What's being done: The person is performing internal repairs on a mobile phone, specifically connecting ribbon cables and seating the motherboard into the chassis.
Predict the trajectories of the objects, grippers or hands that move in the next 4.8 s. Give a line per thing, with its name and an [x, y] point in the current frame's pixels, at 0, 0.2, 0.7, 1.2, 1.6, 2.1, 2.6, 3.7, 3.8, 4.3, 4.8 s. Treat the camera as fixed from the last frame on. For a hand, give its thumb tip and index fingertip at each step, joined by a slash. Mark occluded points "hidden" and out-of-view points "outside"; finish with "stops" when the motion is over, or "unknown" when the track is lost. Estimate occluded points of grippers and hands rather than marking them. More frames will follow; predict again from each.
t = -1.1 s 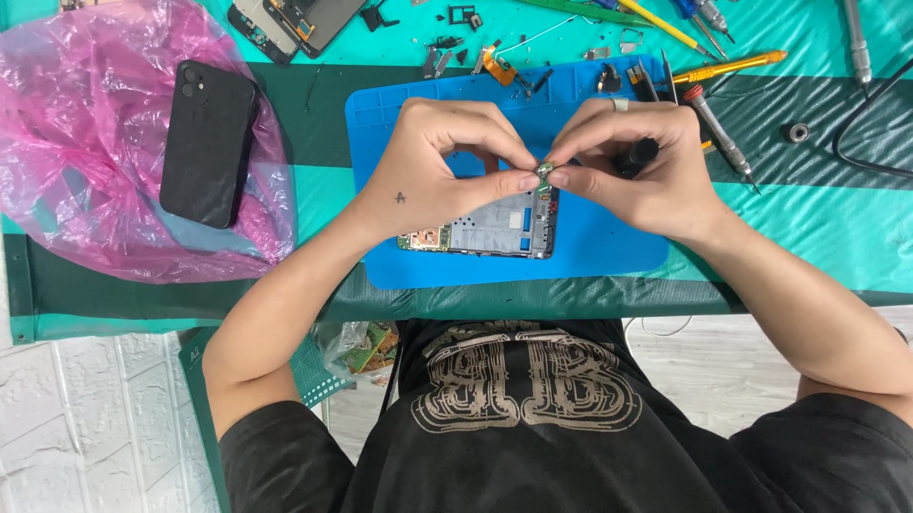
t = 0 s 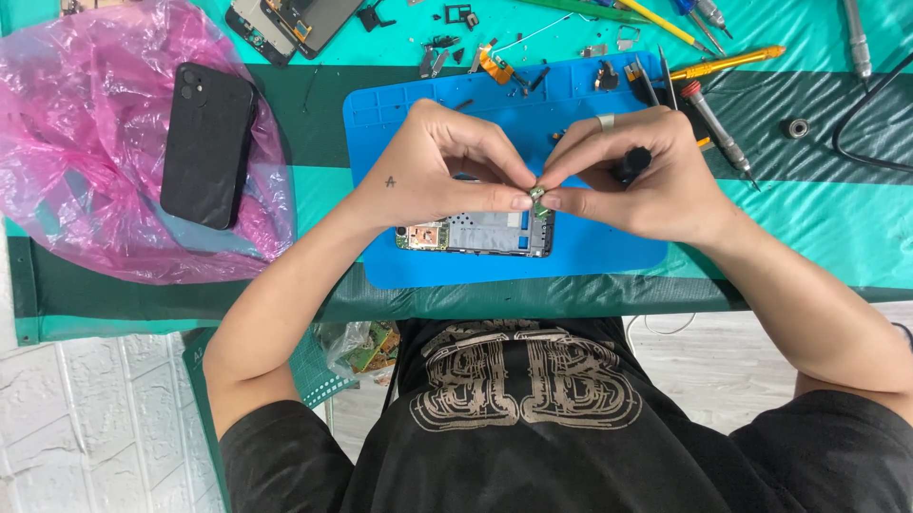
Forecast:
small green circuit board: [539, 201] [539, 207] [546, 175] [550, 171] [569, 179] [567, 184] [564, 180] [551, 176] [551, 175] [551, 173] [551, 183]
black screwdriver: [631, 165] [630, 169] [655, 147] [658, 161] [657, 259] [646, 268] [639, 261] [663, 161] stops
left hand: [530, 204]/[534, 183] [526, 211]/[533, 191] [545, 176]/[537, 163] [544, 171]/[541, 167] [551, 203]/[543, 168] [547, 216]/[550, 179] [551, 203]/[546, 183] [548, 183]/[546, 169] [548, 181]/[546, 171] stops
right hand: [542, 200]/[542, 185] [543, 207]/[540, 190] [554, 180]/[563, 160] [550, 178]/[564, 160] [587, 207]/[576, 204] [574, 193]/[574, 211] [574, 184]/[563, 205] [555, 185]/[569, 163] [556, 185]/[570, 163] [553, 182]/[570, 171] [557, 188]/[571, 174]

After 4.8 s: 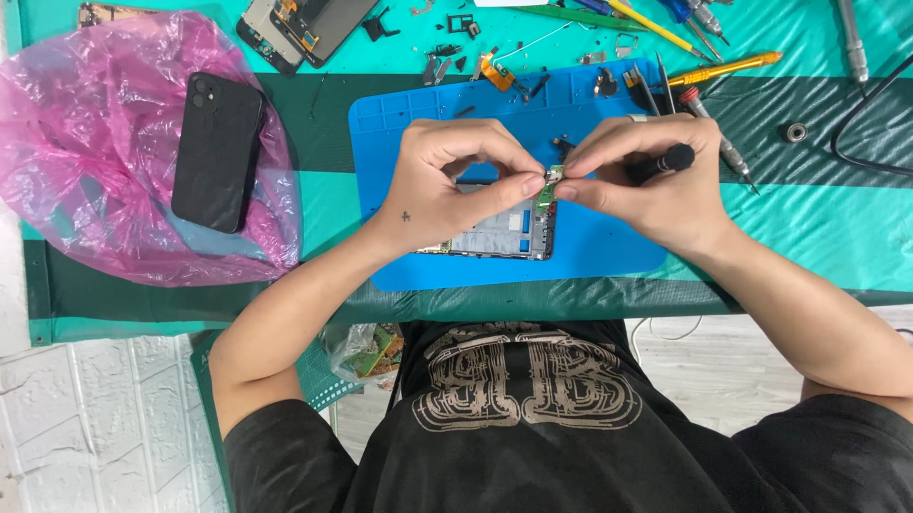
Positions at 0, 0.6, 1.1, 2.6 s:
small green circuit board: [549, 185] [552, 180] [555, 180] [552, 167]
black screwdriver: [660, 164] [662, 165] [668, 169] [658, 199]
left hand: [539, 181]/[539, 178] [544, 188]/[541, 154] [538, 182]/[537, 165] [548, 164]/[540, 166]

